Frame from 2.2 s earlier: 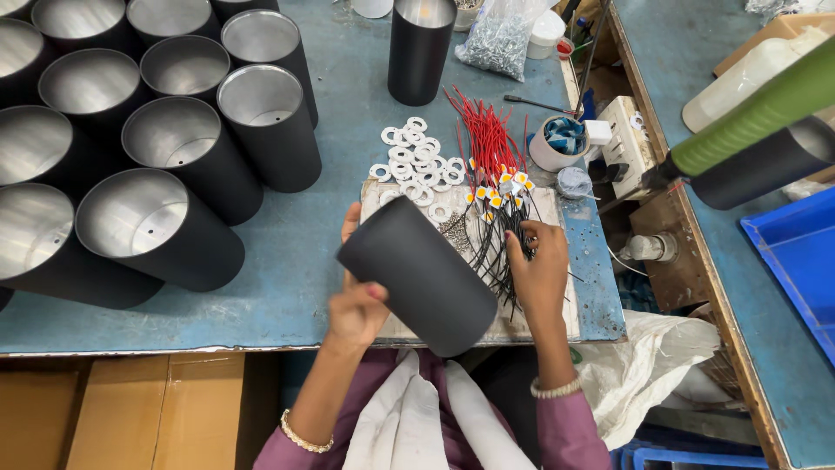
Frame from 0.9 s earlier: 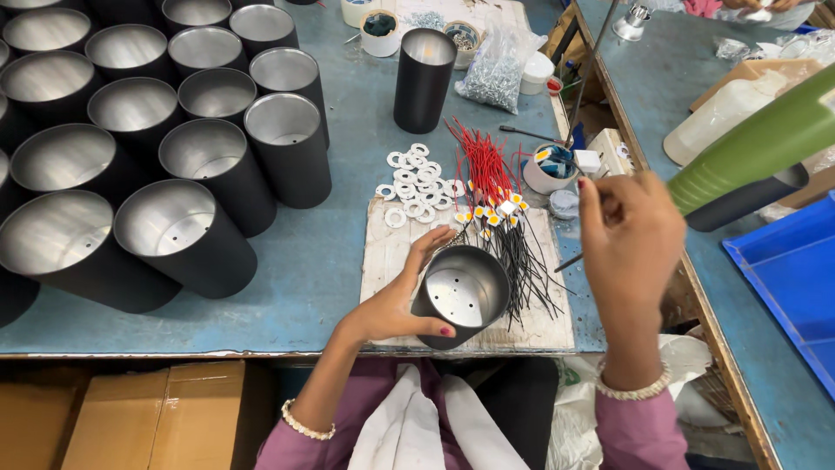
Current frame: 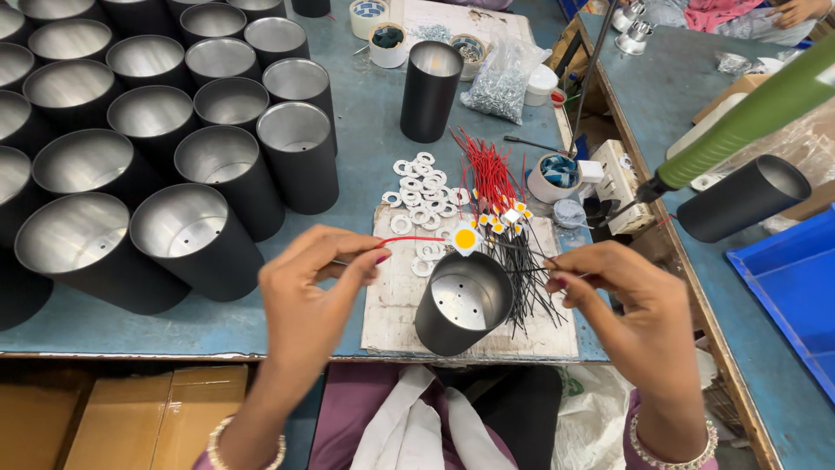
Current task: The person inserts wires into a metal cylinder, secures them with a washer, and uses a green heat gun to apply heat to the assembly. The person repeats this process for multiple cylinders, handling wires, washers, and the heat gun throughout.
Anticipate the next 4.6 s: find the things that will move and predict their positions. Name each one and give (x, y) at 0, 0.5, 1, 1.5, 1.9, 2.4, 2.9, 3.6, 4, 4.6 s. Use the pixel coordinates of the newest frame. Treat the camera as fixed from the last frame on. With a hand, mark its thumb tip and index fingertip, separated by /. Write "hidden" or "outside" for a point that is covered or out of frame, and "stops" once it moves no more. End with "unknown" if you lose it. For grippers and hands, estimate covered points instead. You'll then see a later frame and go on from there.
LED chip with red and black wires: (466, 239) (466, 279) (470, 304) (483, 289) (486, 281) (483, 279) (481, 279) (490, 279) (486, 279) (471, 278)
left hand: (380, 254)/(380, 240) (448, 284)/(440, 286) (438, 310)/(433, 307) (444, 308)/(435, 279) (443, 289)/(434, 250) (435, 291)/(428, 249) (434, 289)/(425, 249) (443, 293)/(436, 253) (443, 293)/(435, 253) (432, 298)/(436, 293)
right hand: (564, 279)/(560, 268) (530, 313)/(523, 298) (515, 320)/(508, 307) (490, 312)/(490, 305) (483, 311)/(482, 302) (481, 310)/(479, 300) (483, 310)/(480, 300) (484, 309)/(484, 300) (483, 309)/(481, 300) (481, 311)/(497, 309)

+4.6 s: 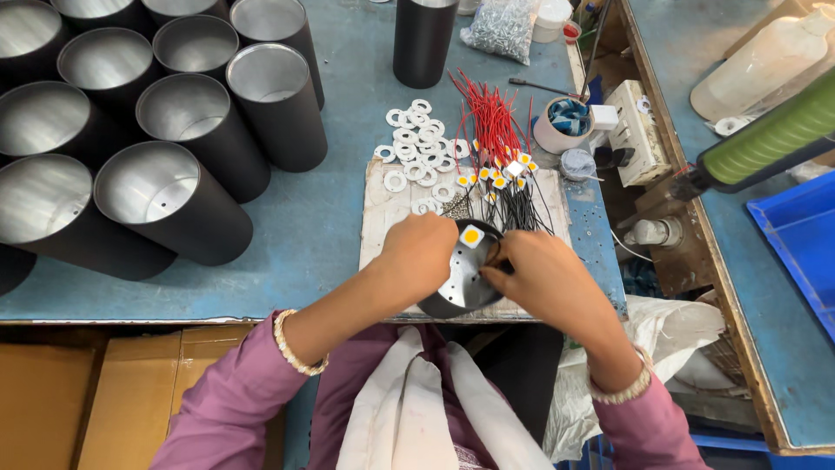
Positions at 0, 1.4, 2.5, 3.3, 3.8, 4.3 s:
black metal cylinder: (463, 270) (463, 270) (463, 301) (482, 303) (476, 300) (470, 286)
LED chip with red and black wires: (471, 236) (477, 238) (471, 280) (475, 276) (473, 272) (467, 261)
left hand: (432, 257)/(436, 252) (431, 267)/(434, 258) (437, 314)/(437, 298) (468, 291)/(469, 259) (465, 282)/(467, 266) (455, 271)/(463, 262)
right hand: (481, 270)/(498, 267) (416, 372)/(411, 360) (486, 292)/(486, 286) (497, 295)/(500, 281) (500, 372)/(538, 248) (469, 341)/(481, 280)

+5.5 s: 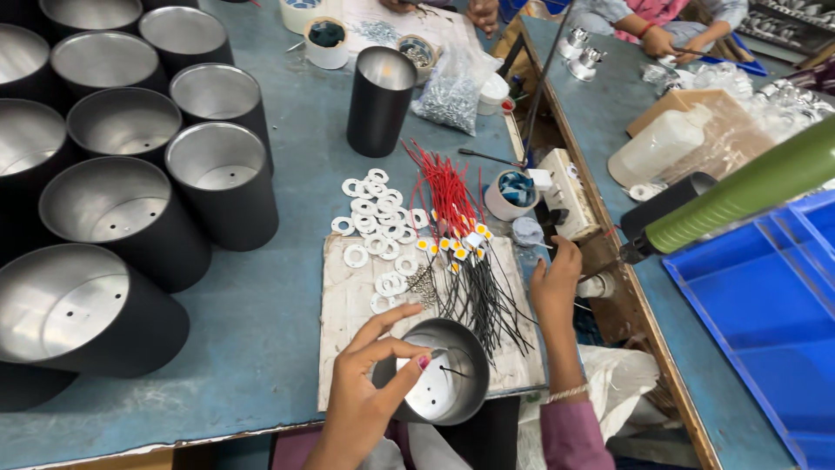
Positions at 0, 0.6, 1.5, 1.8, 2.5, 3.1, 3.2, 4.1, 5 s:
LED chip with red and black wires: (437, 351) (418, 340) (412, 330) stops
small paste applicator stick: (543, 244) (542, 243) (543, 241) (537, 237) (540, 240) (528, 241) (527, 241) (523, 236) (548, 238)
left hand: (421, 363)/(426, 358) (403, 351)/(411, 345) (401, 340)/(402, 339) (401, 337)/(403, 337) stops
right hand: (542, 258)/(553, 236) (534, 243)/(536, 238) (537, 227)/(538, 228) (529, 228)/(527, 224) (537, 228)/(538, 232) (527, 228)/(521, 235) (525, 226)/(519, 231) (527, 223)/(522, 218) (550, 226)/(548, 222)

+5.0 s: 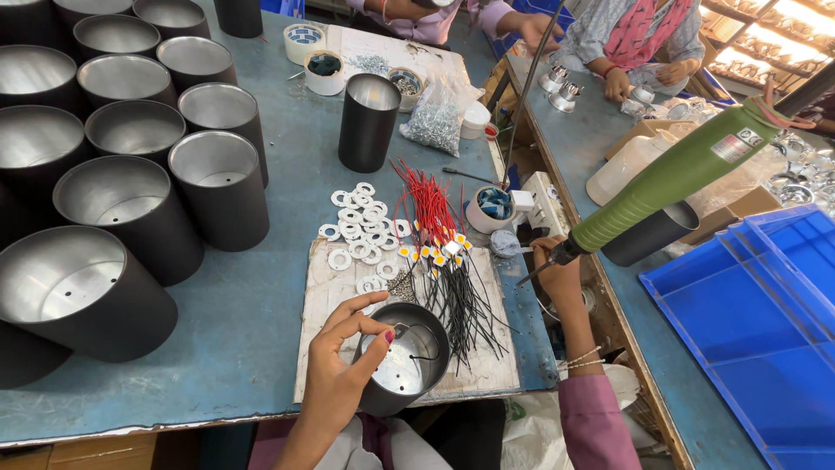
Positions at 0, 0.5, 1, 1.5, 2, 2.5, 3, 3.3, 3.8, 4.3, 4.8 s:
LED chip with red and black wires: (398, 330) (402, 329) (405, 329) (403, 328) (401, 325) (407, 320) (410, 316) (410, 314) (409, 313) (412, 311) (415, 310)
small paste applicator stick: (526, 249) (520, 247) (521, 249) (523, 254) (576, 291) (440, 323) (431, 324) (421, 323) (420, 320) (423, 326) (441, 315)
left hand: (386, 338)/(389, 337) (389, 338)/(390, 339) (392, 337)/(394, 338) (390, 337)/(393, 336) (387, 334)/(394, 331) (391, 325)/(395, 340) (388, 314)/(405, 327) stops
right hand: (534, 244)/(532, 241) (526, 243)/(525, 240) (524, 243)/(521, 245) (532, 246)/(528, 245) (591, 296)/(582, 289) (464, 333)/(454, 321) (444, 342)/(446, 324) (432, 351)/(435, 337) (433, 359)/(429, 341) (440, 366)/(437, 345) (466, 337)/(463, 319)

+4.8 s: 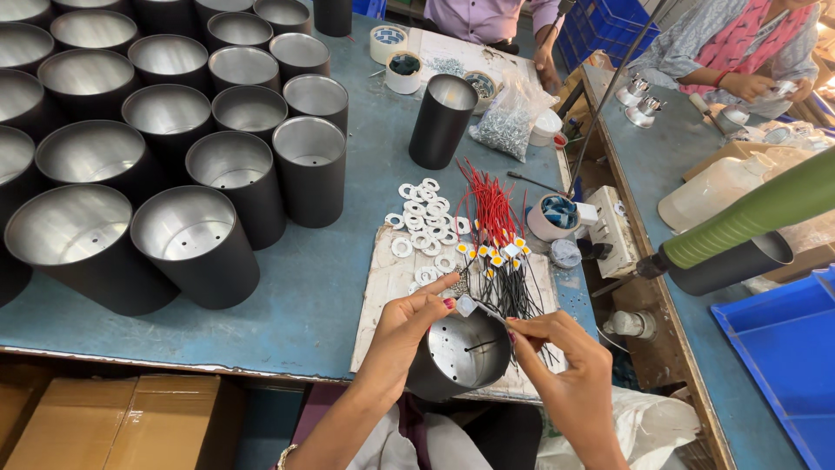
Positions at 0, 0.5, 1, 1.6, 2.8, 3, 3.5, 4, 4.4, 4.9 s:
LED chip with red and black wires: (466, 305) (453, 309) (446, 315) (449, 317) (462, 315) (464, 315) (467, 317) (469, 317) (466, 314) (457, 312)
small paste applicator stick: (492, 313) (619, 339) (592, 267) (574, 263) (580, 256) (583, 258) (586, 265) (590, 270) (601, 271) (662, 306)
left hand: (444, 305)/(458, 318) (433, 310)/(450, 321) (426, 316)/(440, 325) (429, 320)/(438, 329) (442, 319)/(451, 329) (443, 320)/(453, 326) (445, 320)/(457, 326) (446, 320)/(458, 326) (447, 316)/(455, 327) (438, 316)/(447, 328)
right hand: (515, 339)/(514, 321) (650, 358)/(649, 349) (604, 276)/(609, 271) (576, 265)/(577, 262) (584, 251)/(583, 250) (587, 249)/(584, 249) (592, 257)/(587, 256) (605, 262)/(603, 262) (615, 270)/(610, 266) (688, 320)/(676, 311)

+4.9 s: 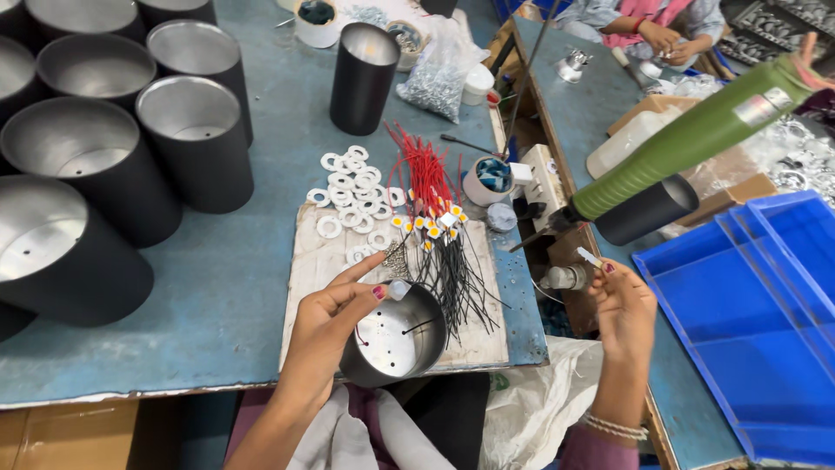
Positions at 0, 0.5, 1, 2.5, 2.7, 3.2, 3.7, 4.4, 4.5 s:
LED chip with red and black wires: (398, 290) (410, 285) (419, 286) (418, 286) (417, 285) (395, 299) (386, 307) (385, 318) (384, 316)
small paste applicator stick: (592, 258) (475, 283) (439, 289) (448, 293) (452, 287) (651, 245) (514, 225) stops
left hand: (377, 297)/(389, 307) (388, 292)/(403, 296) (395, 291)/(412, 293) (395, 285)/(415, 292) (392, 286)/(411, 290) (376, 306)/(389, 299) (369, 315)/(378, 304) (352, 326)/(364, 309) (351, 325)/(359, 316)
right hand: (614, 270)/(604, 263) (505, 280)/(491, 273) (461, 306)/(462, 289) (476, 304)/(476, 292) (487, 301)/(482, 283) (670, 258)/(669, 250) (514, 228)/(520, 215) (429, 335)/(425, 320) (424, 331)/(419, 318)

